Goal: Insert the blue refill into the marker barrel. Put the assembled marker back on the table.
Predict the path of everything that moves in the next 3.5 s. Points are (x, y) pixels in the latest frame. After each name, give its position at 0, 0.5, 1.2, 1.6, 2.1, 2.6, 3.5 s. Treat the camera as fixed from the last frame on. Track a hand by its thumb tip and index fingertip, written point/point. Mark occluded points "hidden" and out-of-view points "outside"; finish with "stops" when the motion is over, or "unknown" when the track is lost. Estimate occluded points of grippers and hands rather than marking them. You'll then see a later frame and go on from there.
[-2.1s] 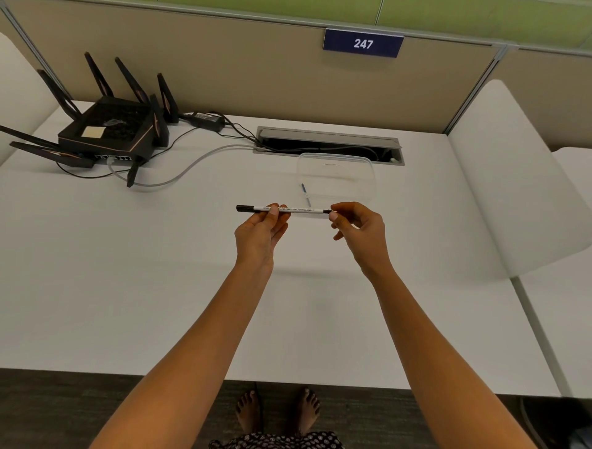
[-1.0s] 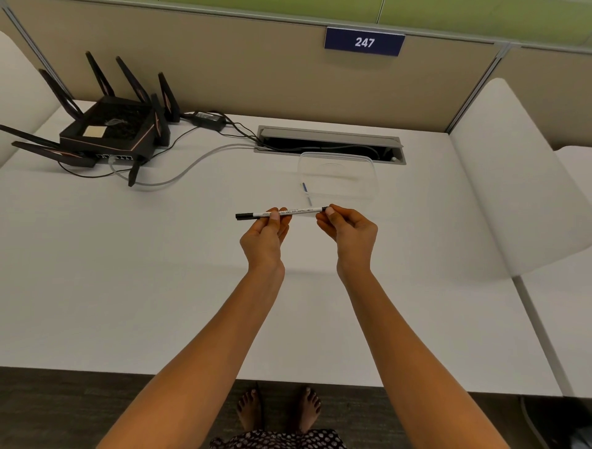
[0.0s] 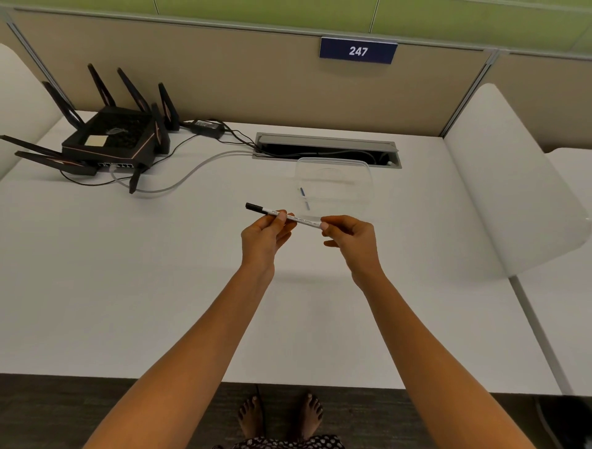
white marker with black cap: (290, 218) (298, 232) (324, 257) (331, 253) (323, 257) (316, 259) (314, 258)
left hand: (284, 215)/(287, 213) (295, 228)/(297, 231) (322, 251)/(322, 253) (322, 252)/(317, 248) (314, 256)/(306, 248) (313, 262)/(305, 247) (314, 262)/(311, 249)
right hand: (323, 224)/(321, 219) (315, 249)/(315, 248) (325, 262)/(326, 262) (331, 257)/(332, 258) (321, 261)/(324, 264) (314, 262)/(317, 264) (311, 262)/(318, 266)

